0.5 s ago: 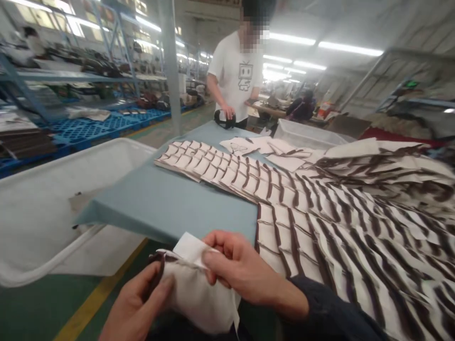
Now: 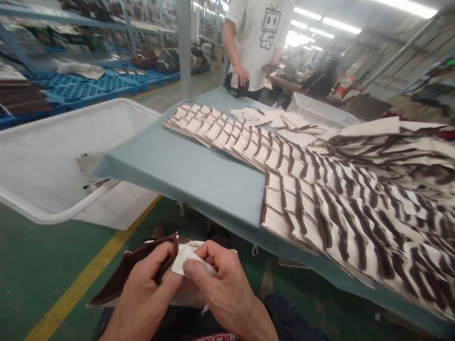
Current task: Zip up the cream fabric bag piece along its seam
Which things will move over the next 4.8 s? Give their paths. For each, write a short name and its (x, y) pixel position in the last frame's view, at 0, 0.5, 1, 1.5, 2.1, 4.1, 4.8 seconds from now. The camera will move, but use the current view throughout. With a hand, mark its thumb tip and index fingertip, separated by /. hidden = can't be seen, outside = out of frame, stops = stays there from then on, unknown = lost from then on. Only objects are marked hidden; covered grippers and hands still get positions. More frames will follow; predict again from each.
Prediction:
cream fabric bag piece with brown lining: (162, 277) (175, 306) (173, 332) (179, 315) (178, 327) (167, 315) (172, 314)
white fabric strip: (189, 260) (197, 286) (195, 321) (194, 340) (193, 311) (190, 301) (189, 295)
left hand: (184, 259)/(184, 262) (173, 281)/(170, 281) (175, 294)/(167, 318) (180, 304)/(180, 325) (180, 291)/(170, 320) (168, 292)/(175, 310) (174, 293)/(183, 303)
right hand: (180, 264)/(195, 276) (190, 284)/(195, 292) (187, 315)/(190, 322) outside (187, 308)/(198, 320) (185, 287)/(189, 307) (180, 285)/(190, 300)

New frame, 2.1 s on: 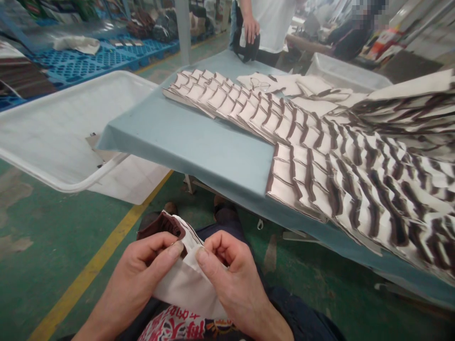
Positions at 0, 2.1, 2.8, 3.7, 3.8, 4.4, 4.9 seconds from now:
cream fabric bag piece with brown lining: (181, 270) (172, 261) (176, 260) (182, 265) (188, 271) (181, 285) (184, 277)
white fabric strip: (196, 260) (193, 252) (192, 248) (189, 246) (191, 252) (204, 290) (199, 296)
left hand: (183, 241)/(176, 266) (172, 243)/(180, 260) (177, 244)/(187, 254) (182, 232)/(186, 246) (178, 231)/(180, 247) (171, 240)/(174, 253) (167, 246)/(188, 254)
right hand: (188, 254)/(201, 267) (187, 239)/(191, 255) (182, 238)/(193, 251) (188, 221)/(182, 222) (188, 218)/(186, 215) (182, 257)/(206, 246) (173, 276)/(200, 255)

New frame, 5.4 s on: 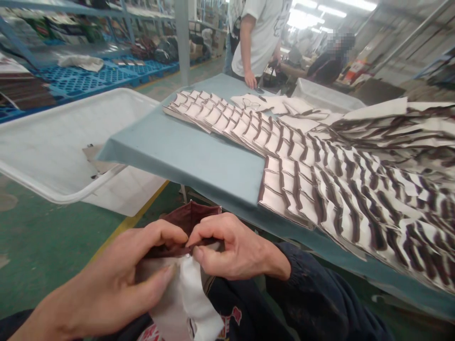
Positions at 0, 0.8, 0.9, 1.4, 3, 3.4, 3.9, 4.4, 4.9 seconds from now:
cream fabric bag piece with brown lining: (179, 282) (175, 283) (174, 284) (171, 289) (187, 271) (193, 278) (197, 279) (194, 283) (190, 284)
white fabric strip: (197, 298) (191, 308) (191, 307) (184, 311) hidden hidden hidden hidden hidden
left hand: (166, 251)/(181, 251) (169, 253)/(150, 283) (166, 259)/(157, 284) (169, 247)/(155, 276) unknown
right hand: (194, 257)/(191, 263) (170, 282)/(201, 270) (183, 271)/(199, 276) (181, 264)/(185, 268) (199, 243)/(218, 247) (197, 247)/(210, 251) (195, 253)/(204, 252) (185, 249)/(198, 245) (179, 263)/(192, 260)

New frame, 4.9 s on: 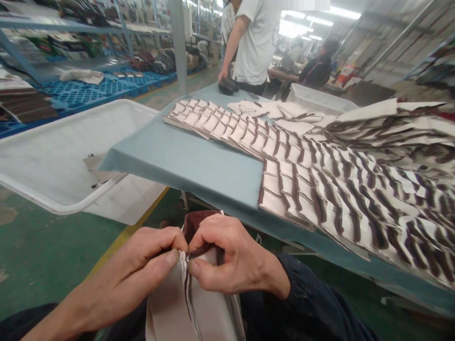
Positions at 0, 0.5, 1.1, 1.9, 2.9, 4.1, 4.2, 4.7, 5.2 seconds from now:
cream fabric bag piece with brown lining: (193, 289) (189, 291) (188, 295) (186, 288) (184, 291) (181, 286) (181, 285) (179, 290) (181, 293)
left hand: (177, 247)/(169, 272) (172, 251)/(169, 274) (176, 258)/(168, 272) (179, 255)/(177, 273) (180, 253)/(177, 265) (173, 250)/(179, 260) (172, 249)/(180, 258) (170, 253)/(163, 272) (179, 263)/(167, 278)
right hand: (182, 268)/(195, 265) (182, 266)/(191, 264) (183, 259)/(192, 258) (189, 247)/(188, 252) (188, 250)/(188, 252) (184, 256)/(191, 254) (182, 255)/(190, 254) (173, 267)/(189, 260) (188, 264)/(191, 261)

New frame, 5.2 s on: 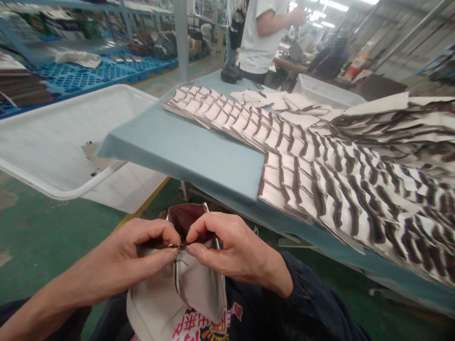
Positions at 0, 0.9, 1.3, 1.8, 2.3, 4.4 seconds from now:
cream fabric bag piece with brown lining: (178, 277) (176, 279) (175, 281) (171, 286) (173, 280) (185, 277)
left hand: (176, 248)/(164, 262) (179, 250)/(177, 266) (181, 252)/(173, 267) (177, 260)/(160, 273) (174, 241)/(163, 260) (180, 251)/(177, 274)
right hand: (185, 250)/(188, 247) (183, 243)/(190, 255) (195, 236)/(192, 254) (189, 249)/(189, 253) (184, 250)/(187, 245) (194, 250)/(192, 260)

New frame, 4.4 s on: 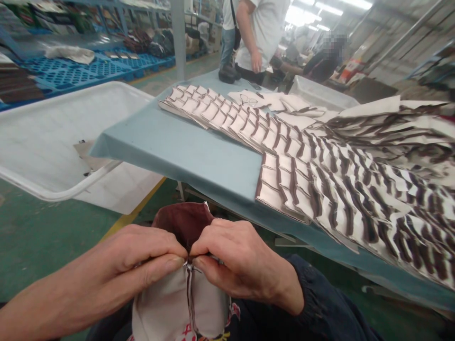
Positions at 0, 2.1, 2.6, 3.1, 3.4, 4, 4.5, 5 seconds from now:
cream fabric bag piece with brown lining: (182, 282) (180, 282) (204, 290) (201, 285) (197, 280) (188, 279) (189, 281) (184, 284)
right hand: (192, 254)/(190, 264) (193, 278)/(218, 255) (179, 295)/(207, 255) (191, 245)/(191, 245) (194, 250)/(191, 248) (181, 257)/(185, 254) (186, 243)/(189, 247) (182, 249)/(182, 248)

